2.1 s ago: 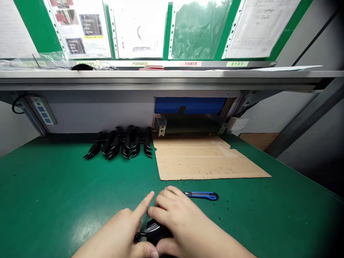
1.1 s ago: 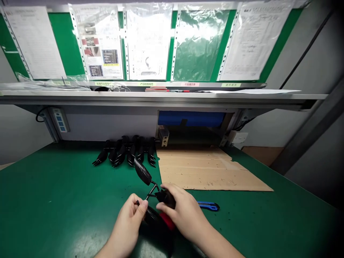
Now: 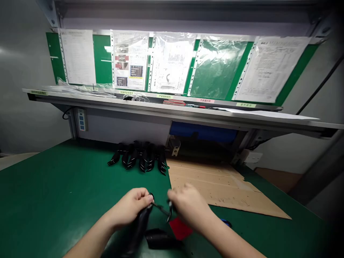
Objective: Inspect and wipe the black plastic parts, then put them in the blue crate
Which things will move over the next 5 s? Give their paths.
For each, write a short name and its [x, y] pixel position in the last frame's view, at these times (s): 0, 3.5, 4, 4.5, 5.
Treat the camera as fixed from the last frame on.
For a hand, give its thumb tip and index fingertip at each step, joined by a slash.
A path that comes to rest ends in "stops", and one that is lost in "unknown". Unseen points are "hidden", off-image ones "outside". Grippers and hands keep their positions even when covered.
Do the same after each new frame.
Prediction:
blue utility knife: [225, 223] hidden [193, 204] [194, 206] [187, 212]
curved black plastic part: [137, 229] [154, 210] [161, 222] stops
left hand: [155, 197]/[148, 206] [161, 205]/[166, 214] [168, 211]/[168, 231] [168, 216]/[169, 234] [167, 215]/[166, 225]
right hand: [179, 207]/[177, 208] [169, 218]/[167, 203] [175, 222]/[172, 206] [171, 219]/[175, 219] [191, 216]/[178, 220]

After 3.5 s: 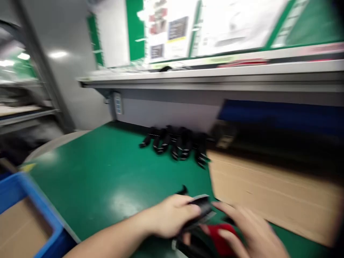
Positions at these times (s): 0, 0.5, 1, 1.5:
blue utility knife: hidden [276, 234] [275, 236] [262, 242]
curved black plastic part: [196, 213] [207, 234] [208, 239] [210, 237]
left hand: [208, 211]/[214, 225] [220, 225]/[217, 249] [220, 232]/[220, 255] [219, 230]/[214, 239]
right hand: [222, 234]/[216, 210] [236, 248]/[223, 216] [227, 239]/[229, 235] outside/[237, 243]

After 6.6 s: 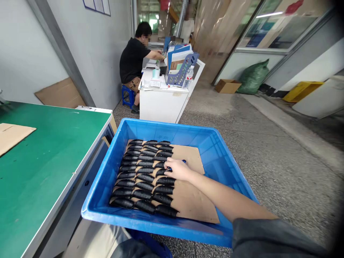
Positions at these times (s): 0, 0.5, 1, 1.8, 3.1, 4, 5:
blue utility knife: [176, 165] [169, 179] [89, 184] hidden hidden hidden hidden
right hand: [164, 173]/[167, 170] [163, 201]/[163, 190] [71, 194]/[79, 181] unknown

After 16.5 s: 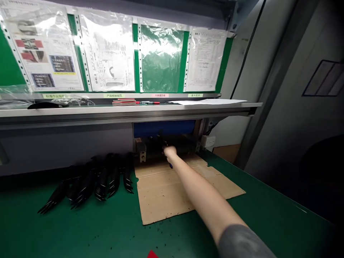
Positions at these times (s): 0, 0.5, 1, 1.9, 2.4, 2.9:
red wiping pad: [152, 254] [152, 254] outside outside outside [147, 234]
blue utility knife: [170, 163] outside [190, 240] stops
black plastic parts on a sprue: [160, 142] [136, 227] outside outside outside outside
right hand: [164, 148]/[166, 151] outside outside outside outside [138, 248]/[134, 235]

